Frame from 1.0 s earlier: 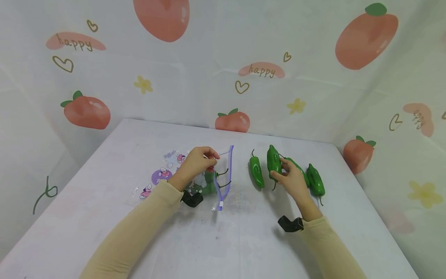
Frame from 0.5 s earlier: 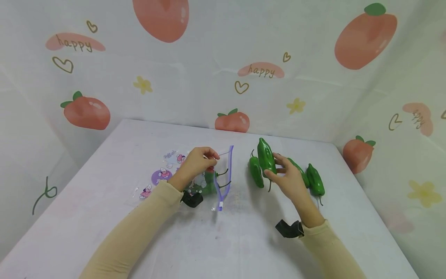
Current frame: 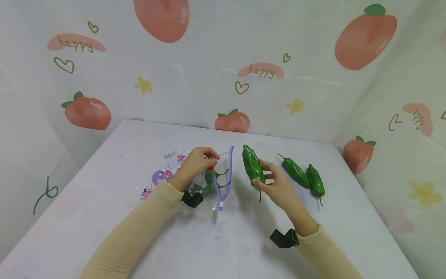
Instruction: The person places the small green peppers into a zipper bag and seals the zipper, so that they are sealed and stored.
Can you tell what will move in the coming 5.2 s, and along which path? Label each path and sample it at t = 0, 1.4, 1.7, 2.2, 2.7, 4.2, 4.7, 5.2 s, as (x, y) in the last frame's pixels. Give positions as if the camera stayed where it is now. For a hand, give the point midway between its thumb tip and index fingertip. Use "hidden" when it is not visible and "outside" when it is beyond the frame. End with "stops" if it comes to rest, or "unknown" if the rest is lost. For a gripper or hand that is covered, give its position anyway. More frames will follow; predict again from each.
small green pepper: (253, 166) (230, 187) (228, 186) (226, 184) (225, 181) (219, 178) (216, 178) (212, 184)
right hand: (254, 172) (232, 193) (229, 191) (228, 188) (231, 186) (229, 180) (224, 180) (221, 184)

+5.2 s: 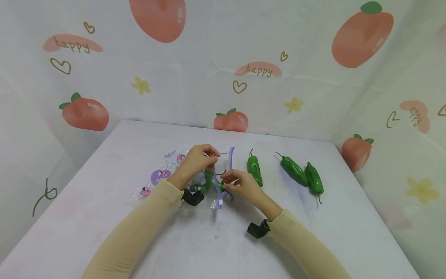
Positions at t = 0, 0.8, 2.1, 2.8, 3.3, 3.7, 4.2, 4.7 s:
small green pepper: (210, 184) (209, 185) (209, 185) (204, 183) (199, 185) stops
right hand: (220, 183) (222, 185) (228, 197) (224, 189) (221, 189) (224, 187) (235, 174) (256, 157)

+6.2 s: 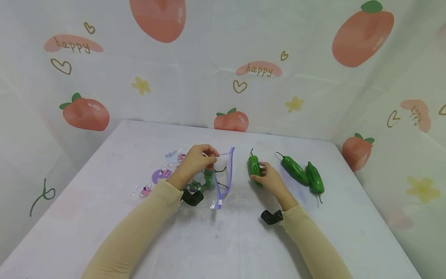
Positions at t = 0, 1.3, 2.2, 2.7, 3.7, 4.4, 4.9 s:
small green pepper: (254, 170) (253, 169) (260, 163) (262, 159) (245, 182) (233, 190) (229, 187)
right hand: (254, 170) (257, 173) (265, 167) (268, 164) (250, 186) (236, 192) (232, 188)

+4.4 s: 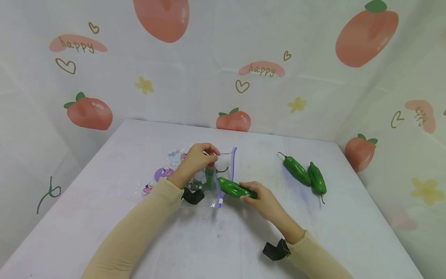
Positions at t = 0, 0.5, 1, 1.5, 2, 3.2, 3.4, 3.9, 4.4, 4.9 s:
small green pepper: (236, 189) (231, 187) (224, 186) (221, 186) (217, 186) (213, 189) stops
right hand: (238, 191) (234, 188) (234, 187) (234, 186) (231, 187) (227, 192) (227, 191) (245, 168) (295, 146) (335, 157)

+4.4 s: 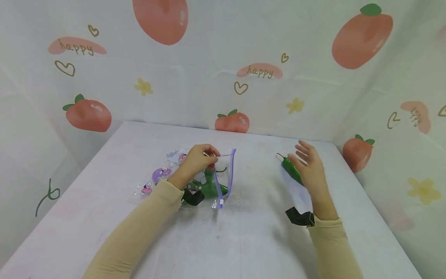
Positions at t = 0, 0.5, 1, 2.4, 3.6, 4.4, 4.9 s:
small green pepper: (315, 179) (315, 179) (315, 179) (314, 164) (260, 167) (234, 184) (231, 189)
right hand: (293, 147) (332, 158) (322, 175) (317, 167) (261, 173) (236, 190) (230, 193)

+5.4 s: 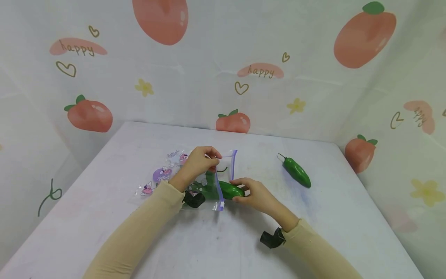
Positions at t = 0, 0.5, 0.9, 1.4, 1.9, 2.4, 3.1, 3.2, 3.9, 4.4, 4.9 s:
small green pepper: (229, 190) (227, 188) (222, 188) (218, 187) (214, 186) (212, 186) (209, 186) stops
right hand: (230, 192) (231, 192) (229, 191) (226, 188) (222, 188) (221, 187) (220, 190) (220, 189) (238, 172) (270, 152) (294, 150)

